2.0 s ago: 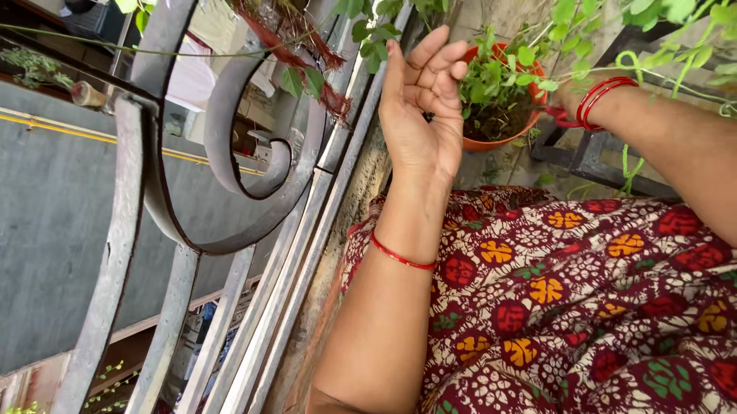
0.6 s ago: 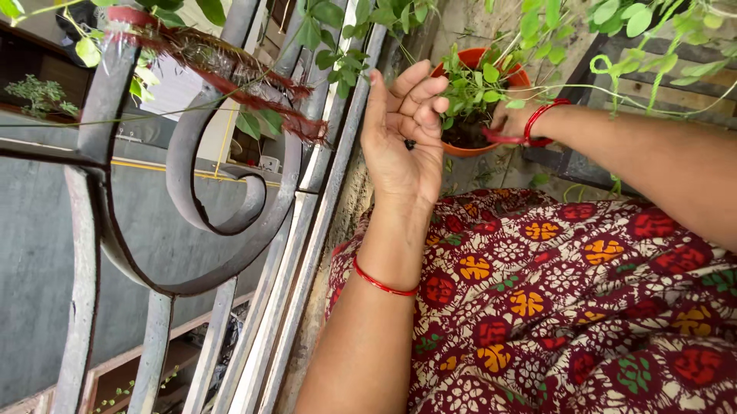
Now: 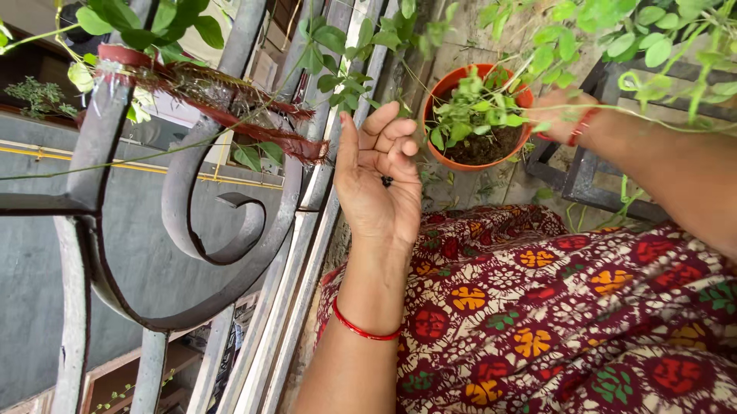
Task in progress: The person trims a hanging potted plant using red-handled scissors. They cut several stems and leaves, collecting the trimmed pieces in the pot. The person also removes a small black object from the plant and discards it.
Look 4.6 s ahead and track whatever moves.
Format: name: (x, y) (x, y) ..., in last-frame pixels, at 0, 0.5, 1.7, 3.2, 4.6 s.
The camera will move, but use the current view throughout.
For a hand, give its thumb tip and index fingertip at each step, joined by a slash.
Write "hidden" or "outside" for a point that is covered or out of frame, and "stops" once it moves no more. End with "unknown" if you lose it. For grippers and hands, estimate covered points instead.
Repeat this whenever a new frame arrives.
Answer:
red-handled scissors: (539, 132) (515, 116) (507, 176) hidden (476, 175)
small black seeds: (386, 181) (373, 193) (359, 183) (330, 215) (374, 164)
left hand: (339, 116)/(392, 106) (329, 133)/(381, 126) (304, 137)/(345, 114) (276, 162)/(319, 154) (326, 105)/(366, 88)
right hand: (528, 122)/(515, 116) (481, 74)/(456, 85) (527, 196)/(524, 188) (440, 129)/(448, 126) (476, 186)/(475, 172)

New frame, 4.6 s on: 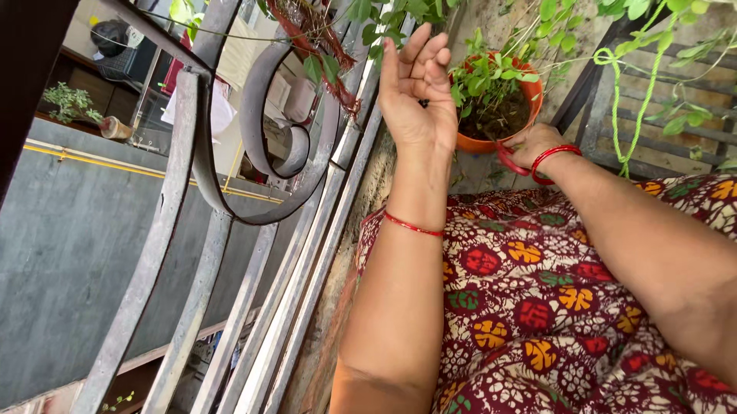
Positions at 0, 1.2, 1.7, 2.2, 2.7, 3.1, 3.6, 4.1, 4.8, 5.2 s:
red-handled scissors: (503, 151) (520, 149) (534, 151) (587, 103) (550, 93) (544, 100) (560, 104) (581, 122) (564, 119) (675, 28)
small black seeds: (423, 102) (422, 98) (407, 111) (404, 114) (417, 104) (435, 89) (445, 91) (466, 67) (458, 79) (419, 100)
left hand: (385, 43)/(422, 28) (389, 36)/(416, 24) (366, 61)/(396, 44) (362, 61)/(385, 50) (373, 46)/(406, 39) (391, 33)/(428, 26) (405, 33)/(445, 25) outside (426, 21)/(457, 8) (390, 50)/(419, 36)
right hand: (504, 160)/(503, 148) (535, 160)/(524, 145) (542, 162)/(556, 160) (598, 116)/(613, 102) (557, 87)/(554, 80) (551, 90)/(550, 80) (560, 79)/(563, 68) (585, 89)/(578, 78) (583, 141)/(598, 138) (679, 79)/(680, 27)

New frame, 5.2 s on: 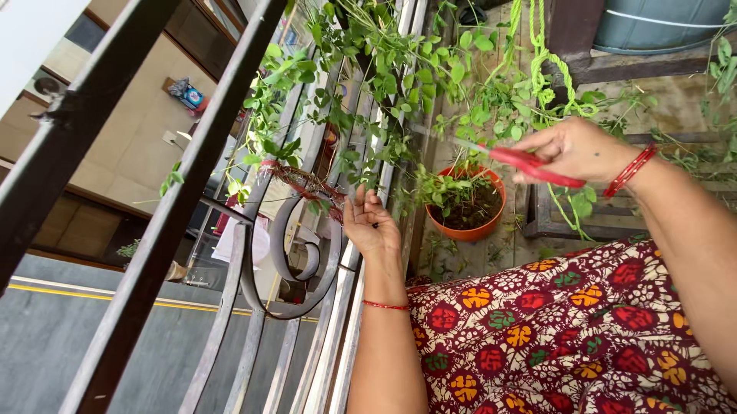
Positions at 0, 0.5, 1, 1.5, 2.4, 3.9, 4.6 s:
red-handled scissors: (501, 155) (465, 170) (480, 173) (518, 203) (495, 216) (479, 204) (484, 204)
left hand: (346, 200)/(362, 188) (355, 208)/(369, 200) (338, 208)/(369, 184) (394, 214)/(407, 210) (436, 198)/(442, 197) (460, 219)/(463, 221) (463, 221)/(457, 221)
right hand: (516, 181)/(507, 152) (478, 198)/(469, 171) (513, 197)/(500, 174) (547, 213)/(546, 198) (507, 217)/(514, 204) (494, 209)/(501, 198) (492, 197)/(497, 196)

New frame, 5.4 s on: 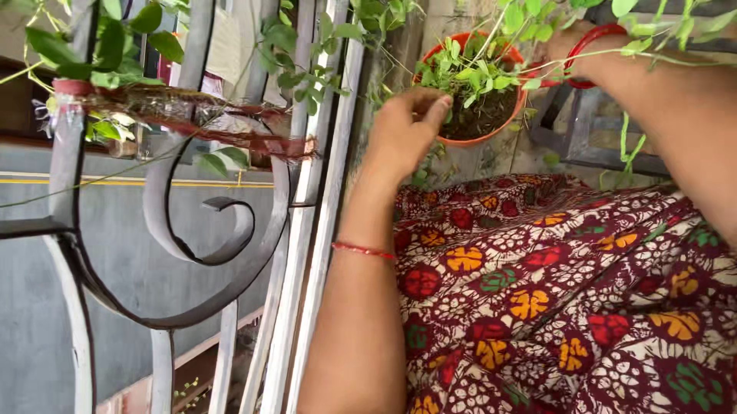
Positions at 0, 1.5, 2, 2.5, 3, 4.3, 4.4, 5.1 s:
red-handled scissors: (537, 76) (495, 137) (493, 135) (511, 114) (528, 99) (523, 106) (524, 101) (521, 138)
left hand: (448, 102)/(444, 98) (472, 86)/(460, 84) (463, 85)/(449, 84) (451, 78)/(443, 78) (456, 71)/(450, 90) (444, 73)/(437, 82) (443, 75)/(437, 85) (449, 74)/(445, 80)
right hand: (527, 82)/(543, 77) (496, 134)/(513, 128) (499, 135)/(517, 124) (517, 113)/(524, 106) (545, 113)/(564, 105) (531, 101)/(543, 92) (534, 91)/(544, 83) (536, 148)/(563, 128)

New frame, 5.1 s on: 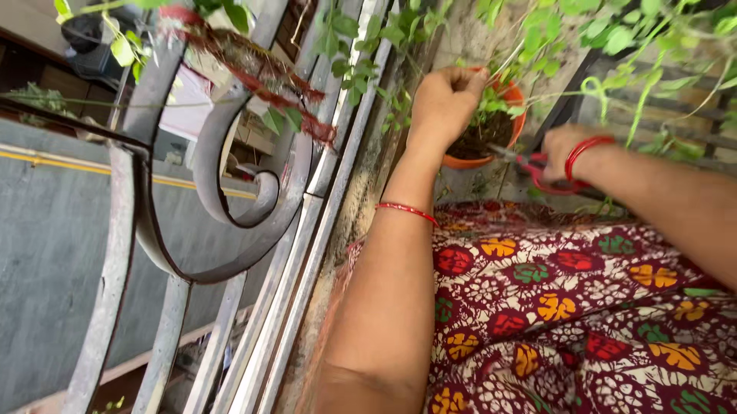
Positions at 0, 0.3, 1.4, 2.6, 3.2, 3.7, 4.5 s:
red-handled scissors: (524, 161) (512, 162) (519, 171) (512, 187) (485, 189) (493, 195) (490, 205)
left hand: (484, 78)/(476, 87) (479, 78)/(473, 86) (494, 66)/(490, 63) outside outside outside outside
right hand: (537, 171)/(561, 158) (529, 175)/(547, 166) (519, 196)/(533, 193) (531, 195)/(538, 191) (506, 201)/(510, 195) (519, 199)/(517, 194) (515, 208)/(513, 198)

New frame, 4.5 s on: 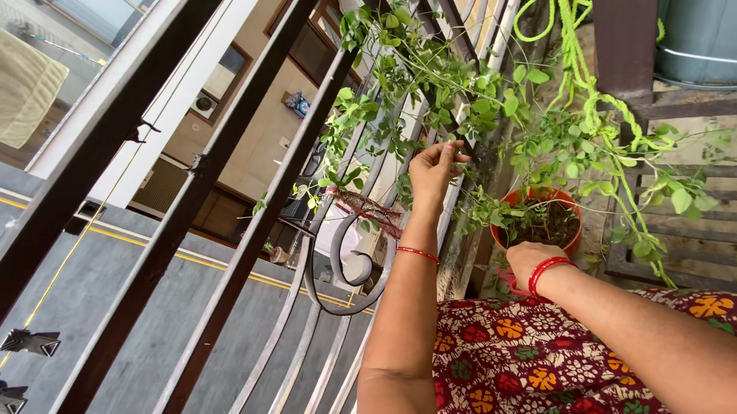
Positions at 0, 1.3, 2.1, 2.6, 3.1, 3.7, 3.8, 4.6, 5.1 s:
red-handled scissors: (507, 276) (505, 279) (509, 276) (508, 276) (513, 273) (627, 296) (617, 277) (521, 91) (491, 117)
leafy green vine: (449, 80) (448, 30) (444, 52) (418, 81) (429, 103) (452, 114) (448, 114) (448, 141) (423, 148)
left hand: (450, 143)/(460, 143) (513, 67)/(485, 37) (504, 96)/(486, 63) (462, 115)/(438, 94) (461, 145)/(455, 116) (475, 160)/(457, 133) (479, 158)/(460, 131) (459, 185)/(459, 164) (396, 126)/(395, 128)
right hand: (526, 277)/(526, 270) (524, 284)/(529, 280) (528, 280)/(530, 273) (523, 274)/(525, 263) (528, 275)/(530, 264) (632, 290)/(622, 280) (618, 239)/(615, 225) (462, 122)/(484, 109) (439, 142)/(455, 126)

